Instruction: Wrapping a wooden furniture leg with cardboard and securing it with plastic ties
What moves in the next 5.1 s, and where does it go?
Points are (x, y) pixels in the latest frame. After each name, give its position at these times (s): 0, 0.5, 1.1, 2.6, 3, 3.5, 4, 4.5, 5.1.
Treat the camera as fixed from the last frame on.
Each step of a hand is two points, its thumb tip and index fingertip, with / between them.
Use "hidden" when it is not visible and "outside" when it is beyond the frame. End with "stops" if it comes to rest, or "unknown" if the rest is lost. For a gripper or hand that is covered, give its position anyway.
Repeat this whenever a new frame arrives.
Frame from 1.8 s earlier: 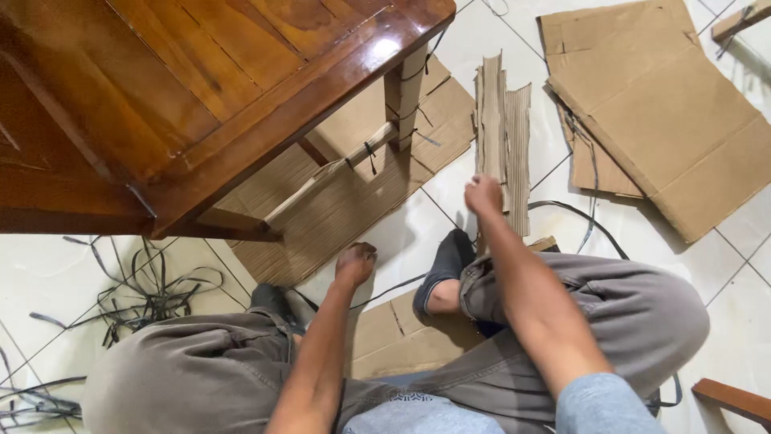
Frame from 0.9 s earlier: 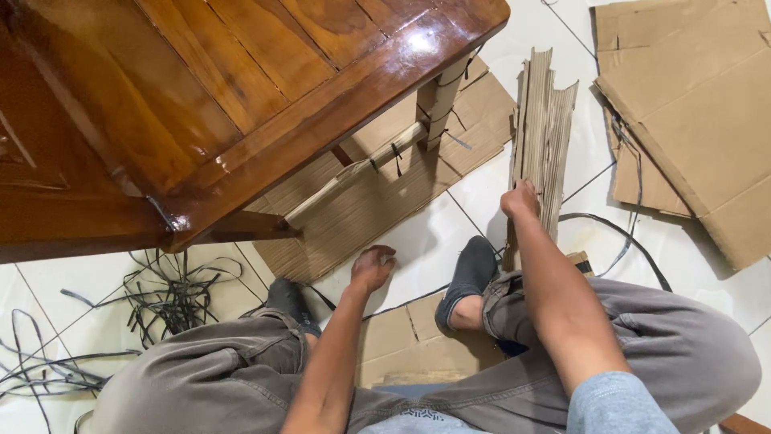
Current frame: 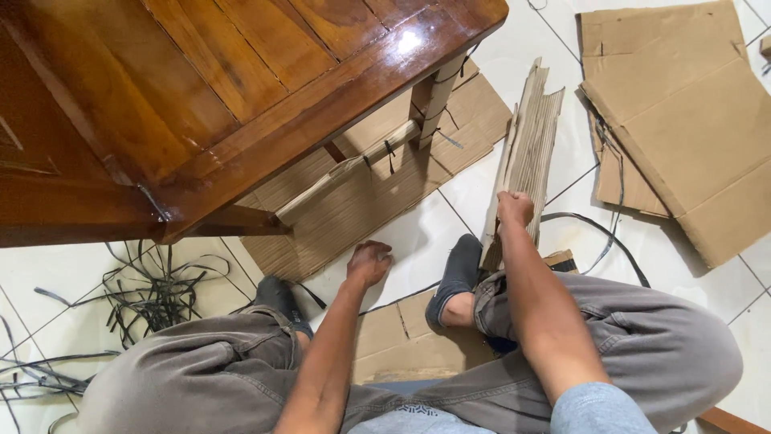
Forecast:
glossy wooden chair: (207, 106) (207, 106) (207, 106) (207, 106) (207, 106) (207, 106) (207, 106) (224, 98) (199, 48)
curled corrugated cardboard strip: (518, 157) (521, 139) (474, 172) (269, 242) (262, 223) (257, 220) (253, 216) (255, 212) (277, 149)
left hand: (387, 259)/(390, 252) (385, 257)/(387, 252) (431, 205)/(428, 191) (221, 257)/(232, 249) (212, 237)/(221, 232) (264, 230)/(223, 210) (269, 214)/(241, 202) (268, 215)/(238, 200) (296, 163)/(256, 135)
right hand: (501, 194)/(506, 195) (515, 181)/(529, 178) (430, 235)/(427, 227) (279, 251)/(274, 236) (266, 249)/(284, 229) (263, 246)/(270, 221) (286, 218)/(306, 189) (282, 179)/(360, 145) (296, 50)/(368, 17)

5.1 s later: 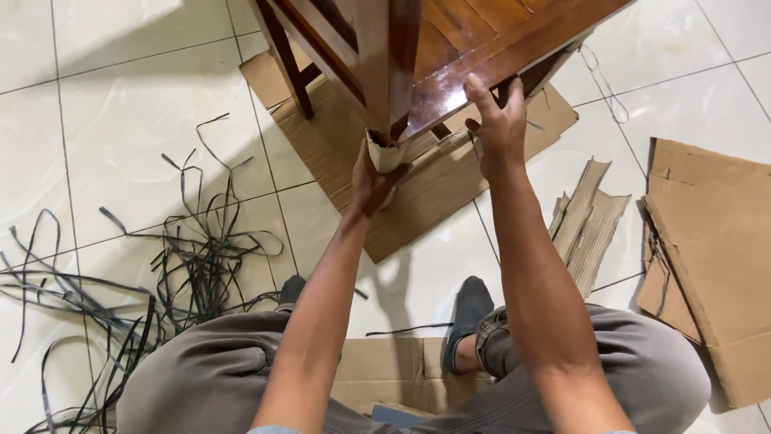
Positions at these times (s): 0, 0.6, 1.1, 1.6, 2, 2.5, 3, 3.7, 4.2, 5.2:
glossy wooden chair: (416, 58) (411, 66) (418, 74) (424, 80) stops
curled corrugated cardboard strip: (384, 157) (403, 178) (404, 200) (400, 219) (393, 218) (387, 226) (395, 231) (385, 227) stops
left hand: (410, 168)/(388, 137) (431, 174)/(402, 157) (428, 200)/(406, 187) (433, 218)/(405, 198) (419, 229)/(394, 191) (398, 234)/(384, 210) (377, 244)/(368, 229) (314, 262)/(315, 261) (291, 284)/(289, 280) (226, 295)/(229, 298)
right hand: (473, 82)/(515, 81) (486, 98)/(506, 81) (456, 181)/(442, 178) (401, 246)/(400, 236) (404, 240)/(406, 232) (397, 242)/(411, 226) (389, 250)/(425, 230) (354, 284)/(360, 284) (364, 291)/(368, 291) (349, 293)/(354, 292)

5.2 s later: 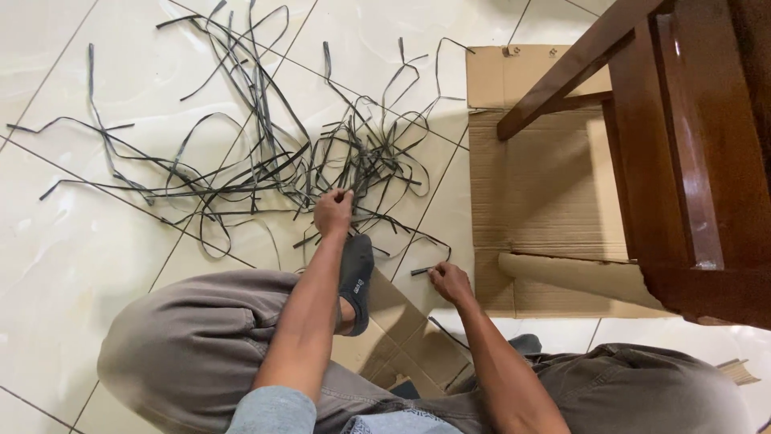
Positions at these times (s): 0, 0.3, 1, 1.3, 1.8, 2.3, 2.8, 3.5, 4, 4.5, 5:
curled corrugated cardboard strip: (576, 276) (576, 276) (576, 276) (576, 276) (576, 276) (576, 276) (576, 276) (586, 280) (632, 288) stops
black plastic tie: hidden (351, 174) (382, 182) (416, 223) (433, 226) (440, 236) (442, 238) (519, 269) (575, 287) (584, 294) (619, 284)
left hand: (347, 192)/(345, 195) (350, 172)/(349, 174) (383, 175)/(380, 174) (421, 200)/(415, 198) (426, 196)/(425, 198) (388, 187)/(355, 182) (449, 210)/(449, 207) (533, 271)/(533, 251) (588, 278)/(588, 229) (600, 281)/(598, 236) (604, 285)/(600, 249)
right hand: (431, 272)/(432, 274) (430, 270)/(431, 272) (429, 259)/(430, 261) (431, 225)/(429, 229) (433, 235)/(434, 232) (439, 233)/(442, 231) (441, 248)/(443, 243) (516, 277)/(513, 270) (572, 286)/(590, 274) (592, 292)/(595, 295) (635, 293)/(626, 284)

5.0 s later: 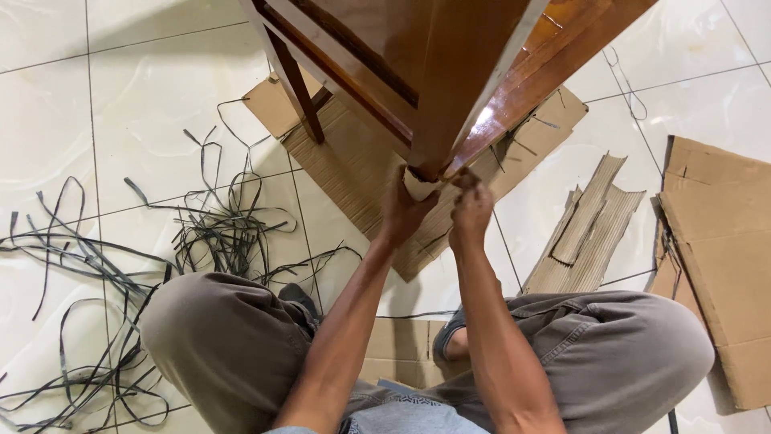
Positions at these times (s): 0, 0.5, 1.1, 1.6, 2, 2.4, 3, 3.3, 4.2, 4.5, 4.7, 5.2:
black plastic tie: (455, 183) (443, 198) (436, 204) (401, 186) (399, 182) (401, 185) (402, 191) (403, 192) (399, 190) (405, 191) (405, 191) (414, 193)
left hand: (444, 193)/(422, 171) (441, 201)/(426, 167) (432, 211)/(428, 172) (425, 219)/(414, 170) (396, 185)/(396, 176) (394, 189)/(390, 190) (397, 199)/(403, 202) (400, 202)/(407, 205) (393, 198)/(397, 201) (408, 203)/(414, 200) (412, 202)/(415, 197) (416, 198)/(417, 201)
right hand: (468, 181)/(460, 179) (423, 206)/(426, 177) (398, 210)/(419, 174) (398, 200)/(416, 177) (401, 192)/(414, 176) (405, 190)/(420, 177) (404, 186)/(418, 180) (409, 184)/(419, 180) (403, 197)/(409, 200) (402, 186)/(414, 202) (402, 187)/(413, 192) (436, 194)/(433, 180)

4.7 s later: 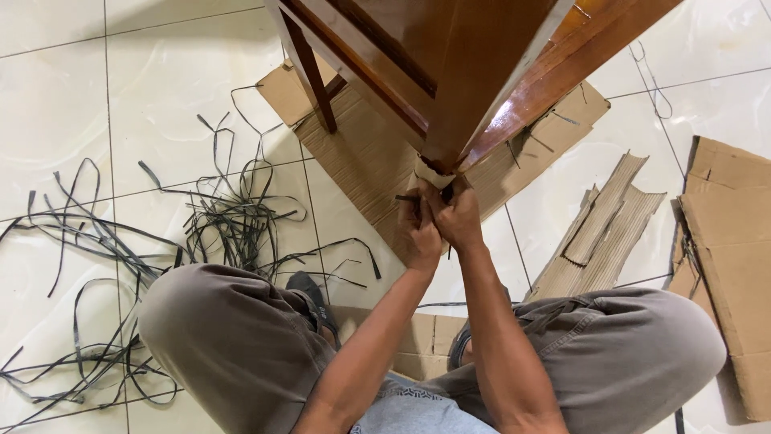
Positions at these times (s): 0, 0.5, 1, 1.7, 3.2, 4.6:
black plastic tie: (419, 186) (428, 189) (431, 193) (436, 194) (433, 195) (429, 195)
left hand: (425, 198)/(428, 193) (430, 193)/(431, 196) (436, 196)/(433, 204) (441, 199)/(440, 204) (421, 223)/(427, 214) (423, 196)/(426, 197)
right hand: (417, 182)/(427, 187) (450, 190)/(447, 176) (466, 191)/(449, 190) (452, 209)/(447, 210) (429, 200)/(430, 201) (431, 203)/(429, 203)

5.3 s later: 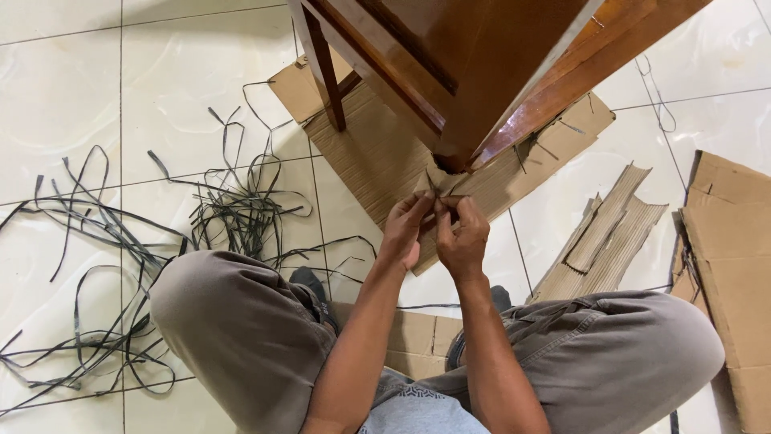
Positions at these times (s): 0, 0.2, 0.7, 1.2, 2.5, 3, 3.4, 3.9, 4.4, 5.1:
left hand: (430, 195)/(437, 195) (432, 193)/(436, 194) (428, 193)/(430, 192) (432, 201)/(432, 192) (407, 174)/(412, 176) (403, 171)/(407, 176) (413, 162)/(413, 168) (404, 172)/(412, 176) (418, 180)/(424, 183) (422, 189)/(428, 189)
right hand: (441, 203)/(439, 207) (442, 203)/(436, 206) (444, 208)/(436, 196) (442, 201)/(434, 197) (487, 185)/(480, 176) (485, 184)/(470, 183) (483, 173)/(479, 182) (478, 184)/(471, 191) (453, 196)/(446, 199) (439, 198)/(434, 195)

